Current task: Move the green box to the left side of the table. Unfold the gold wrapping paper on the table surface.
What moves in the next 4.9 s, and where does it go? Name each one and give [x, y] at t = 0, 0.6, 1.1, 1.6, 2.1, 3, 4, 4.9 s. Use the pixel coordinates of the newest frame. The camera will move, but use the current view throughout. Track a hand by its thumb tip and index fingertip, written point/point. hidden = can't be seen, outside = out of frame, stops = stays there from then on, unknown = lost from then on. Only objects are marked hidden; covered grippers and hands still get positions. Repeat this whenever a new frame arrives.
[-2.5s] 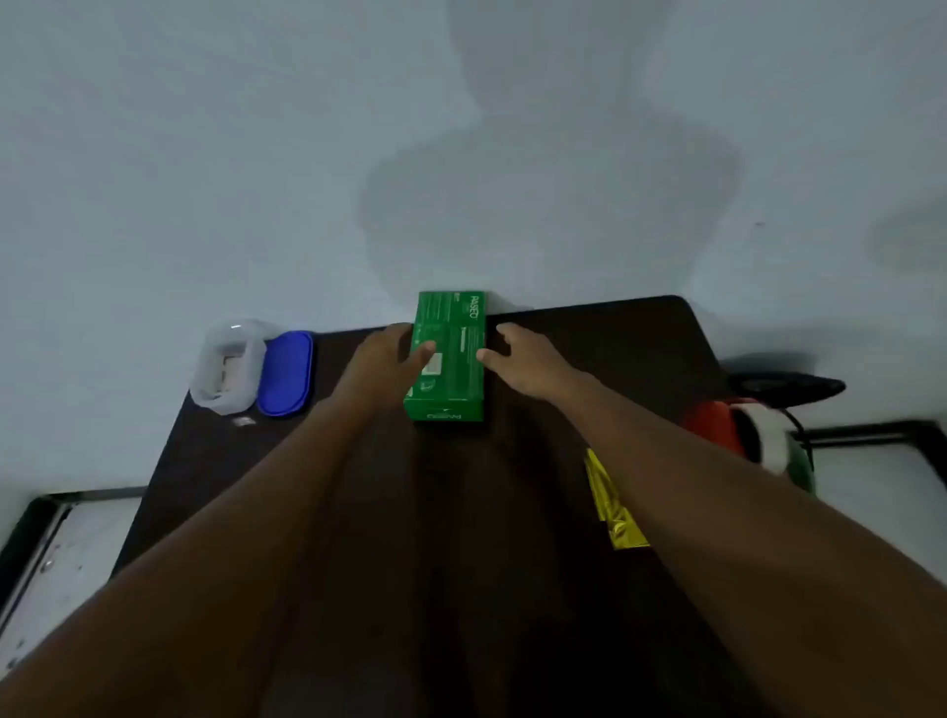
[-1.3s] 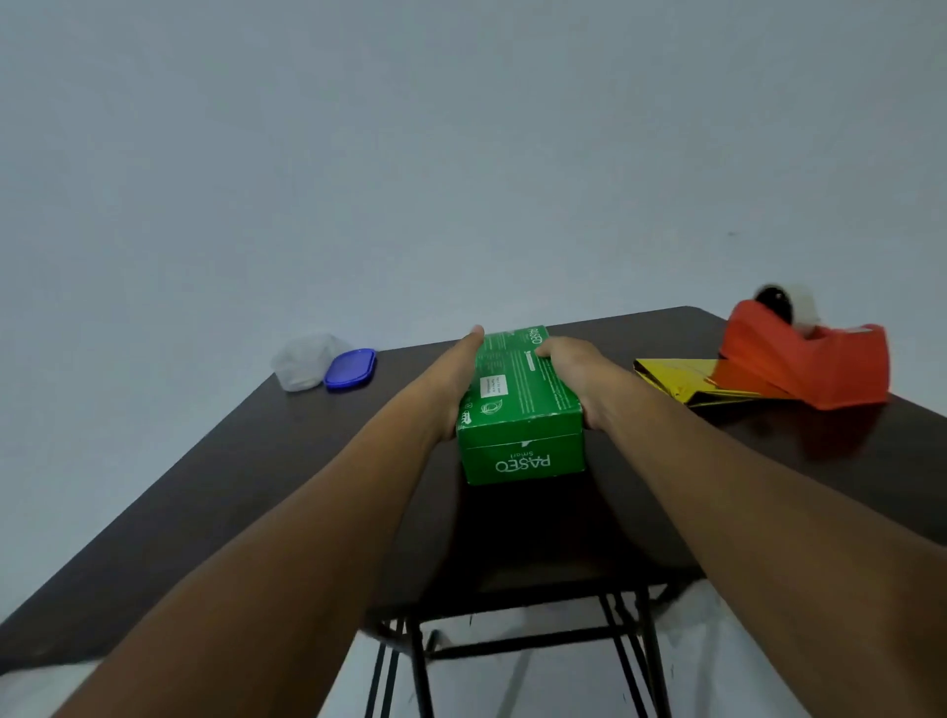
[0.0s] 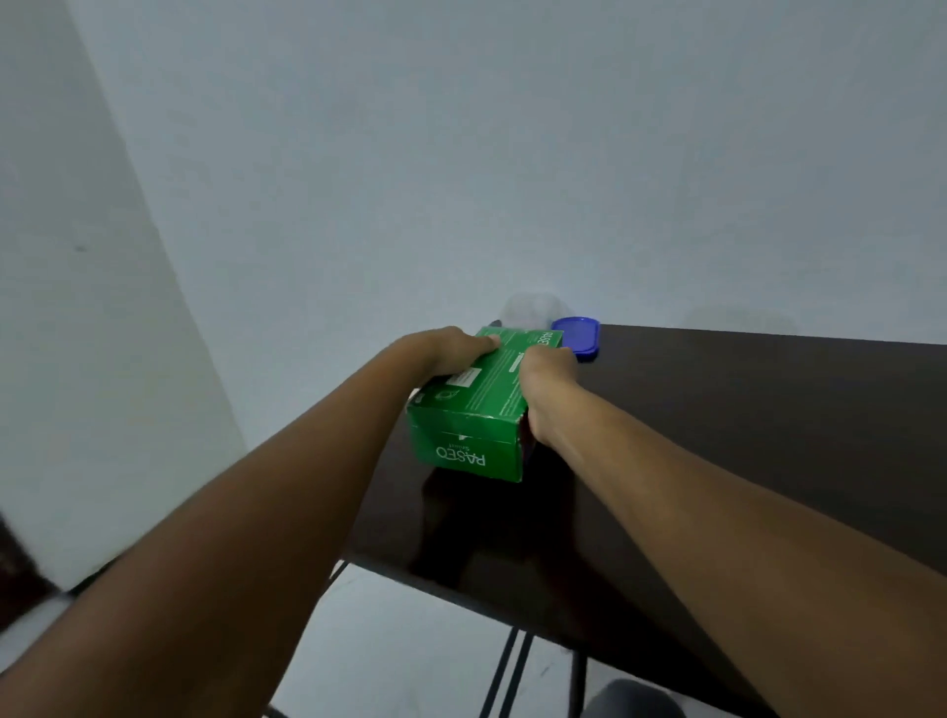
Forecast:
green Paseo tissue box: [482, 400] [458, 404] [499, 407] stops
gold foil wrapping paper: outside outside outside outside outside [852, 410] [819, 321] [813, 365]
left hand: [503, 337]/[472, 366] [488, 329]/[448, 342] [746, 293]/[697, 281] outside outside [772, 376]/[786, 389] [693, 329]/[705, 338] [732, 447]/[738, 377]
right hand: [533, 361]/[541, 352] [518, 359]/[535, 364] [798, 344]/[786, 351] outside outside outside [936, 263]/[869, 327] [853, 392]/[808, 377]

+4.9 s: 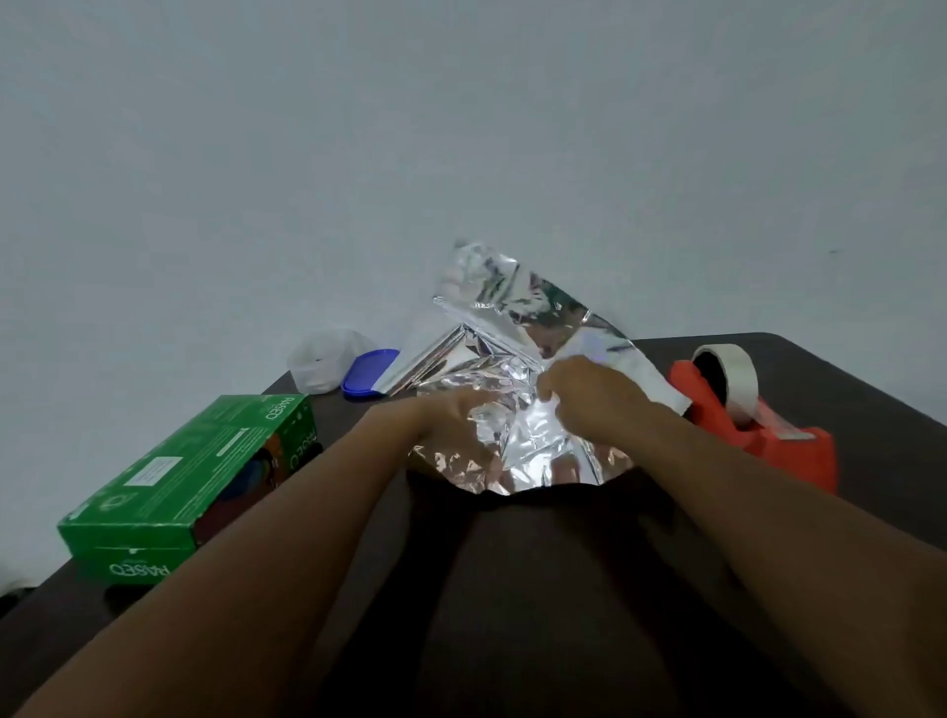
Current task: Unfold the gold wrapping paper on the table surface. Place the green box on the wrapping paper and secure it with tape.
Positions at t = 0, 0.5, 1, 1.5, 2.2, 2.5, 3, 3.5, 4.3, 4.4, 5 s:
green Paseo tissue box: [192, 481] [192, 481] [192, 481] [192, 481] [192, 481] [192, 481] [321, 384] [507, 376] [508, 409] [510, 413] [513, 416]
gold foil wrapping paper: [525, 385] [529, 441] [524, 475] [516, 475] [502, 513] stops
left hand: [492, 465]/[500, 395] [496, 437]/[474, 444] [476, 439]/[449, 419] [478, 437]/[466, 414] [449, 427]/[419, 387] [332, 412]/[280, 379] [393, 314]/[343, 296] [467, 310]/[445, 356] [439, 374]/[426, 421] [439, 375]/[428, 426] [420, 316]/[397, 357]
right hand: [574, 398]/[545, 388] [544, 432]/[542, 399] [559, 412]/[574, 403] [558, 413]/[560, 390] [503, 416]/[533, 399] [405, 413]/[438, 379] [343, 365]/[382, 352] [561, 357]/[543, 354] [564, 368]/[560, 383] [565, 374]/[559, 388] [588, 333]/[593, 334]

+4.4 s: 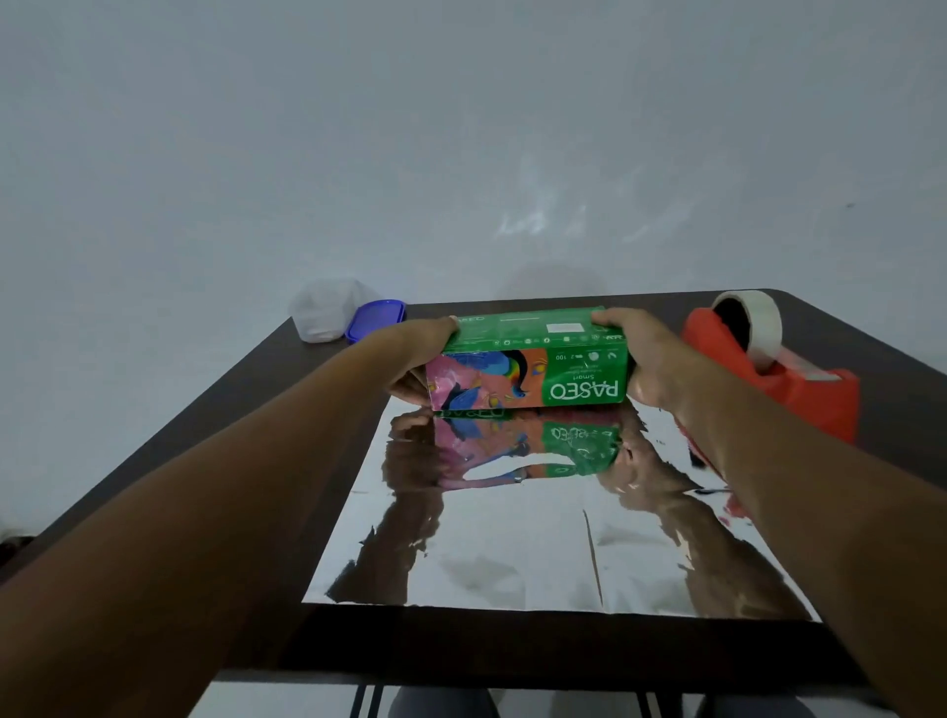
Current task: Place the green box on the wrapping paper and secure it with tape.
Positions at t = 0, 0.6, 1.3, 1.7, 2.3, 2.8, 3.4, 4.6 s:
gold foil wrapping paper: [540, 466] [540, 466] [532, 433] [534, 409] [548, 443] [550, 452] [548, 459] [558, 458]
red tape dispenser: [771, 378] [771, 378] [771, 378] [771, 378] [771, 378] [771, 378] [763, 394] [725, 347]
left hand: [454, 321]/[442, 374] [433, 261]/[407, 305] [463, 326]/[474, 330] [455, 311]/[452, 293] [530, 355]/[512, 318] [526, 386]/[509, 320] stops
right hand: [584, 322]/[577, 336] [606, 282]/[608, 284] [575, 332]/[565, 329] [580, 304]/[587, 284] [591, 322]/[597, 328] [538, 371]/[541, 323] [689, 347]/[748, 312] [716, 285]/[719, 295]

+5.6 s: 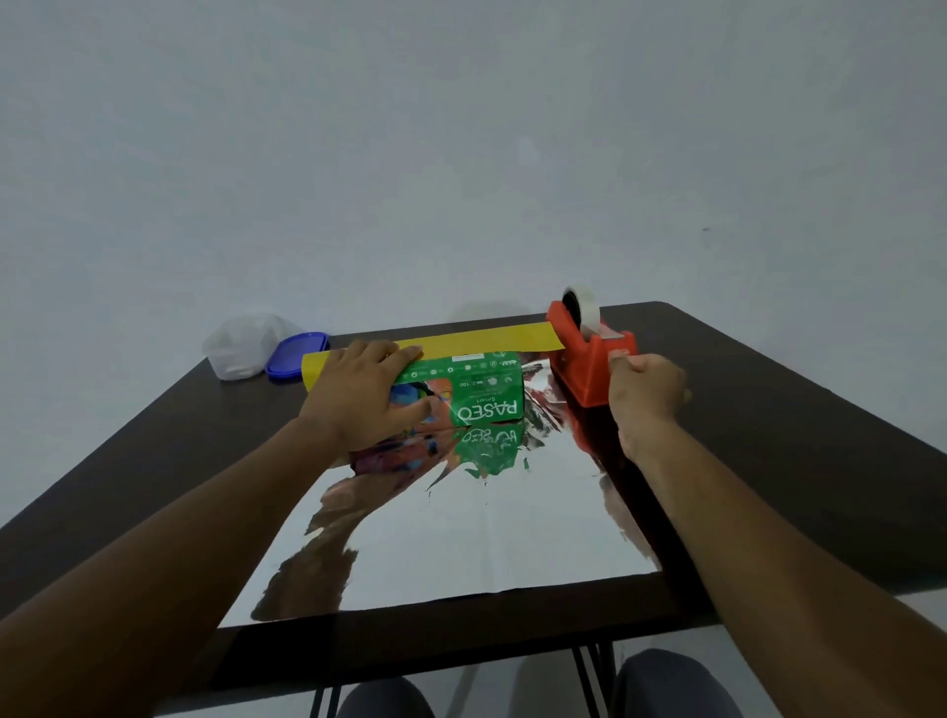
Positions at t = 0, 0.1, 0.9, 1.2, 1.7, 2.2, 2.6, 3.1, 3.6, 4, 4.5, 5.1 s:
right hand: [620, 350]/[620, 368] [589, 312]/[582, 334] [420, 359]/[437, 323] [442, 355]/[490, 335] [430, 345]/[473, 317] [568, 311]/[614, 324] [590, 318]/[598, 319] [611, 316]/[618, 323] [615, 364]/[621, 382] [521, 302]/[509, 295] [458, 341]/[468, 285] [547, 316]/[583, 299]

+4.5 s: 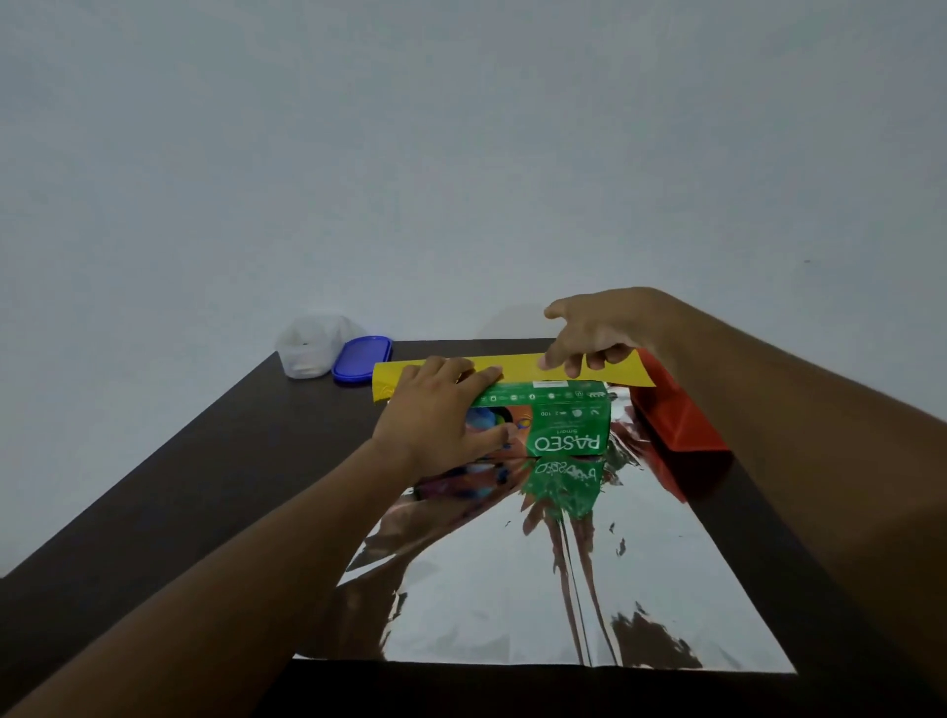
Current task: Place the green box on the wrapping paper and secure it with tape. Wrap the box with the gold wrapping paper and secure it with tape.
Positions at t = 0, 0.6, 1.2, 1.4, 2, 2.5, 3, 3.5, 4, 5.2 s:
green Paseo tissue box: [515, 419] [516, 420] [517, 422] [518, 421] [520, 419] [517, 416] [509, 418] [506, 420] [512, 413] [485, 403]
gold foil wrapping paper: [528, 500] [523, 499] [519, 500] [518, 500] [518, 498] [520, 497] [527, 499] [525, 498] [528, 496] [519, 483]
left hand: [507, 425]/[493, 363] [506, 423]/[493, 366] [511, 423]/[493, 368] [513, 421]/[493, 367] [508, 423]/[491, 367] [484, 420]/[472, 331] [430, 429]/[421, 374] [428, 427]/[420, 371] [425, 401]/[411, 335] [505, 400]/[467, 359]
right hand: [540, 365]/[550, 304] [640, 347]/[682, 331] [700, 359]/[704, 361] [706, 348]/[698, 359] [715, 379]/[708, 394] [646, 336]/[638, 347] [451, 359]/[456, 292] [448, 382]/[492, 370] [529, 355]/[559, 351] [552, 360]/[557, 367]

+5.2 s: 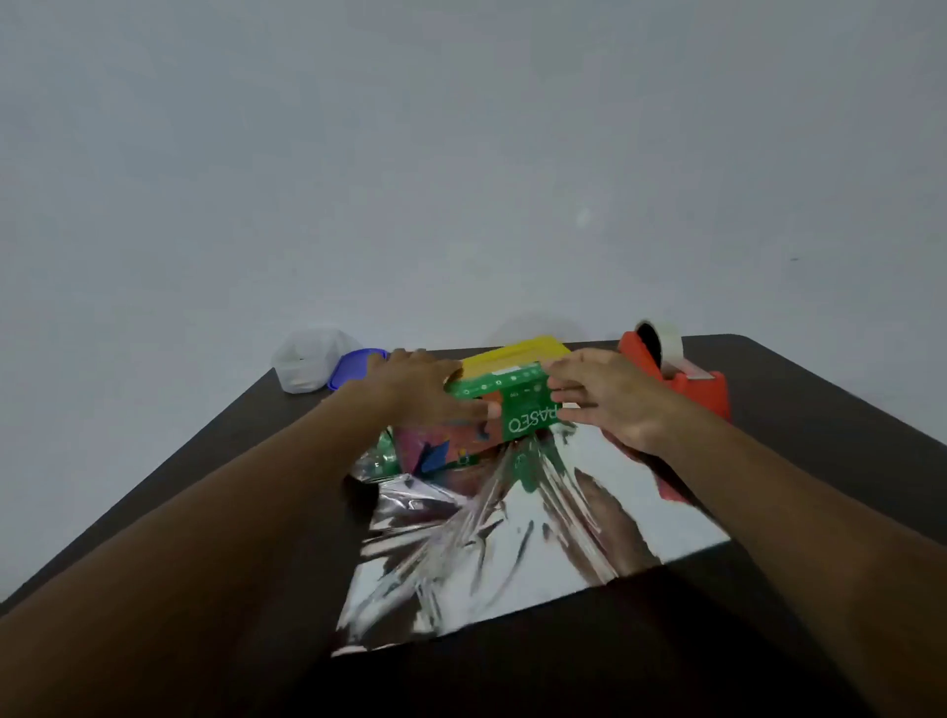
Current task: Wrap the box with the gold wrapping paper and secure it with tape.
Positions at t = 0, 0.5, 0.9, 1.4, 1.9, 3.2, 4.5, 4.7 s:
green Paseo tissue box: [476, 410] [466, 437] [460, 472] [497, 486] [503, 461] [503, 461] hidden hidden
gold foil wrapping paper: [511, 489] [514, 483] [502, 504] [496, 536] [508, 519] [509, 476] [484, 427] [478, 430]
left hand: [494, 407]/[458, 368] [490, 397]/[497, 374] [472, 395]/[456, 400] [432, 422]/[430, 426] [433, 445]/[452, 453] [426, 383]/[416, 376] [365, 399]/[366, 393] [397, 421]/[412, 378]
right hand: [538, 366]/[544, 372] [520, 410]/[539, 417] [511, 438]/[523, 427] [531, 469]/[515, 446] [523, 447]/[539, 454] [544, 368]/[544, 360] [512, 417]/[543, 399] [493, 443]/[507, 399]

